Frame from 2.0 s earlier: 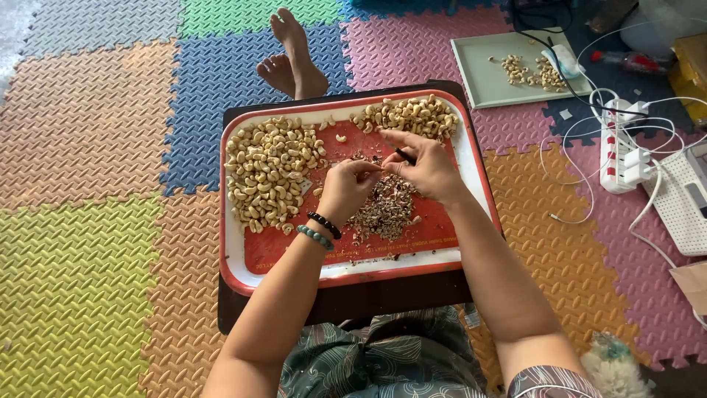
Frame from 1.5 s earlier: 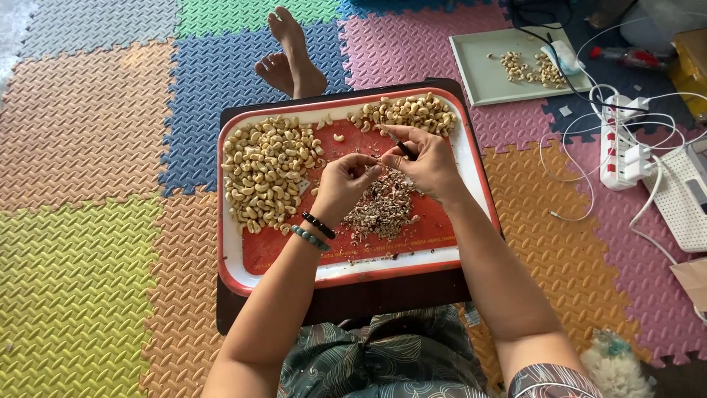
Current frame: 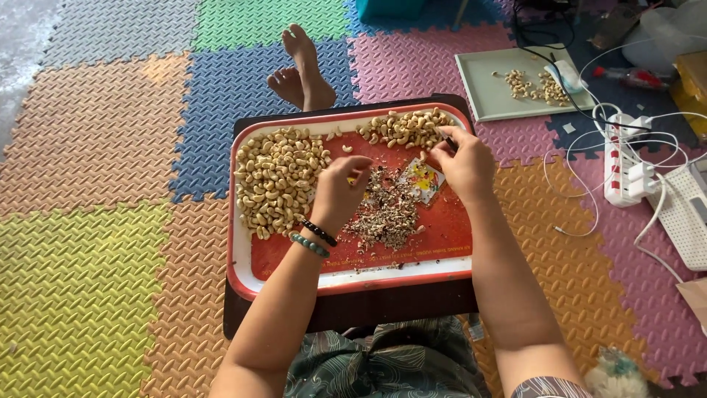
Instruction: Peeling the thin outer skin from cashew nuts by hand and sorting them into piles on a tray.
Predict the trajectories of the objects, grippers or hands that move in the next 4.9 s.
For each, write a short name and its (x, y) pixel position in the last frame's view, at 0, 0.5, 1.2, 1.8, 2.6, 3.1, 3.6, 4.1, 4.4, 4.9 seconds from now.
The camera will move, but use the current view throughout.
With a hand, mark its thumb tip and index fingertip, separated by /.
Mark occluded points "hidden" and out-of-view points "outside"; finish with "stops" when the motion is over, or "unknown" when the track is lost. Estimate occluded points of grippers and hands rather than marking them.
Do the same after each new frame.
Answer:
small black-handled peeling knife: (451, 144) (417, 161) (404, 172) (402, 174) (403, 164) (409, 164) (407, 168) (407, 164) (414, 157) (412, 158)
left hand: (368, 170)/(371, 160) (369, 163)/(374, 156) (366, 162)/(364, 147) (358, 158)/(360, 154) (365, 164)/(366, 163) (362, 160)/(364, 156) (358, 158)/(360, 168) (365, 161)/(366, 167) (359, 154)/(365, 157) (359, 154)/(364, 151)
right hand: (434, 154)/(436, 134) (397, 151)/(398, 128) (380, 163)/(372, 153) (376, 164)/(368, 154) (369, 170)/(374, 144) (378, 167)/(397, 119) (375, 172)/(386, 132) (376, 171)/(387, 127) (386, 157)/(404, 111) (384, 159)/(399, 114)

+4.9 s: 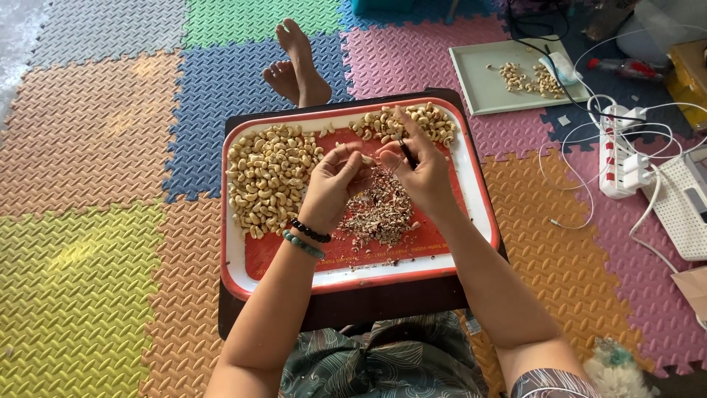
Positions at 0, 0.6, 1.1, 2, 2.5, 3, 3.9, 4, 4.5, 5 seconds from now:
small black-handled peeling knife: (409, 155) (408, 160) (396, 166) (396, 170) (397, 169) (401, 165) (396, 165) (396, 165) (397, 165) (402, 162)
right hand: (381, 155)/(396, 110) (388, 149)/(389, 125) (369, 162)/(368, 147) (371, 159)/(365, 146) (367, 158)/(364, 149) (371, 154)/(368, 142) stops

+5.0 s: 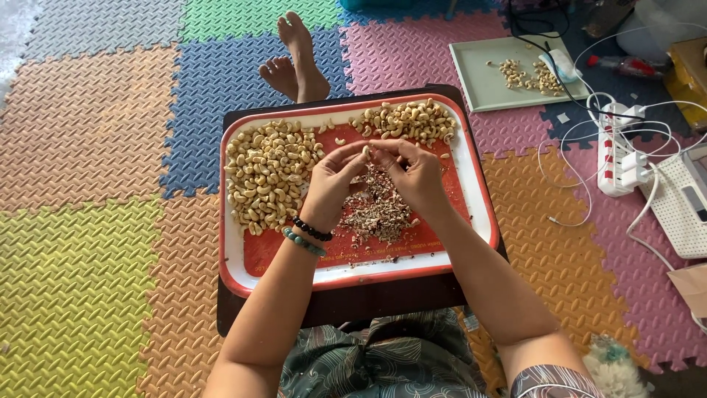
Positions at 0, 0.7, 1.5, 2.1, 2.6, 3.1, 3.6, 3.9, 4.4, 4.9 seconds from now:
small black-handled peeling knife: (402, 161) (395, 169) (395, 169) (395, 170) (395, 170) (395, 169) (395, 170) (398, 166) (398, 167) (476, 148)
left hand: (366, 154)/(365, 144) (355, 153)/(359, 146) (354, 153)/(359, 145) (354, 152)/(360, 144) (356, 152)/(362, 146) (356, 155)/(361, 149) (358, 156)/(362, 152) (363, 162)/(367, 157) (353, 155)/(360, 150) (313, 140)/(315, 129)
right hand: (374, 151)/(370, 143) (369, 162)/(362, 148) (368, 161)/(362, 147) (369, 162)/(363, 148) (364, 159)/(360, 147) (368, 160)/(365, 156) (368, 163)/(364, 156) (370, 159)/(367, 152) (367, 160)/(364, 151) (456, 140)/(456, 105)

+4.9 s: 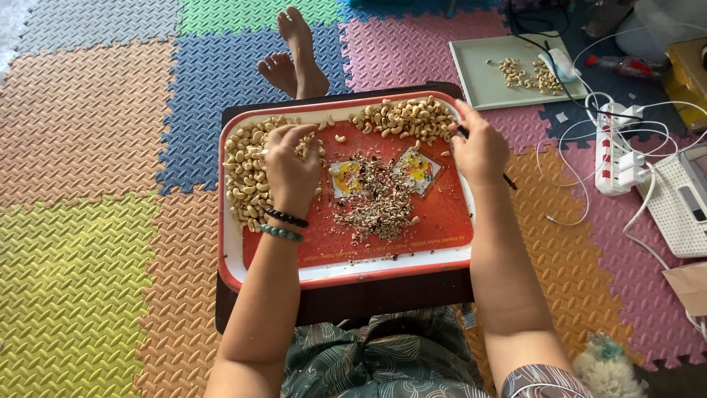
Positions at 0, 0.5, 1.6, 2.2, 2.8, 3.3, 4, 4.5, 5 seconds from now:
small black-handled peeling knife: (477, 147) (467, 152) (395, 167) stops
left hand: (314, 137)/(316, 126) (360, 162)/(363, 149) (359, 153)/(360, 141) (362, 153)/(360, 139) (362, 153)/(362, 140) (362, 154)/(362, 141) (361, 150)/(362, 139) (368, 152)/(366, 140) (363, 152)/(363, 137)
right hand: (458, 139)/(458, 103) (438, 141)/(439, 108) (369, 155)/(362, 142) (370, 153)/(364, 142) (370, 154)/(366, 141) (372, 152)/(368, 137) (370, 154)/(366, 139) (373, 147)/(370, 141) (371, 153)/(369, 138)

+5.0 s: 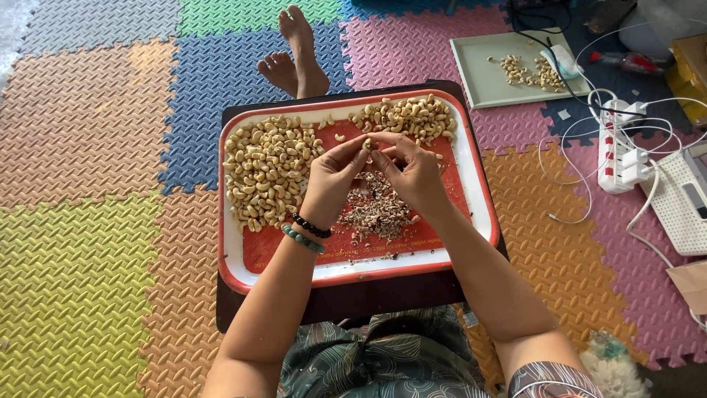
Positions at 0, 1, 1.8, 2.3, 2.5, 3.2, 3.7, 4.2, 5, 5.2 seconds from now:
small black-handled peeling knife: (400, 163) (404, 162) (421, 150) (414, 151) (415, 153) (442, 147) (425, 159) (404, 172) stops
cashew nut: (367, 144) (363, 148) (396, 157) (387, 158) (385, 161) hidden hidden hidden hidden hidden
left hand: (364, 151)/(365, 136) (351, 146)/(365, 141) (377, 162)/(381, 150) (381, 165)/(381, 155) (381, 164)/(380, 158) (370, 167)/(368, 150) (366, 157)/(367, 145) (369, 161)/(370, 147) (371, 164)/(370, 152) (372, 164)/(370, 153)
right hand: (373, 152)/(370, 137) (375, 152)/(369, 139) (398, 155)/(406, 124) (385, 155)/(398, 116) (385, 157)/(399, 115) (417, 149)/(424, 107) (399, 148)/(392, 122) (377, 167)/(374, 146) (374, 164)/(370, 147) (378, 162)/(371, 152)

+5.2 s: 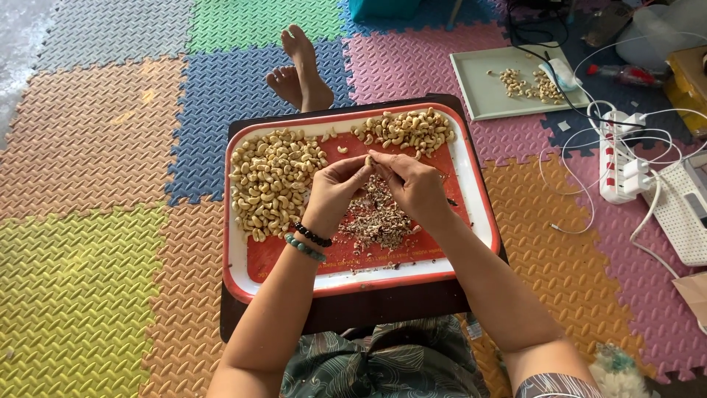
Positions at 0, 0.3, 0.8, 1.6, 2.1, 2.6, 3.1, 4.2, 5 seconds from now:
left hand: (369, 168)/(367, 156) (369, 166)/(366, 154) (365, 164)/(365, 150) (361, 165)/(367, 154) (359, 165)/(369, 158) (360, 163)/(366, 155) (364, 165)/(367, 154) (365, 166)/(366, 160) (349, 161)/(349, 154)
right hand: (375, 166)/(368, 155) (375, 169)/(369, 148) (375, 168)/(371, 151) (374, 171)/(370, 152) (374, 169)/(368, 157) (381, 166)/(375, 156) (373, 170)/(369, 151) (377, 167)/(370, 156) (418, 140)/(415, 128)

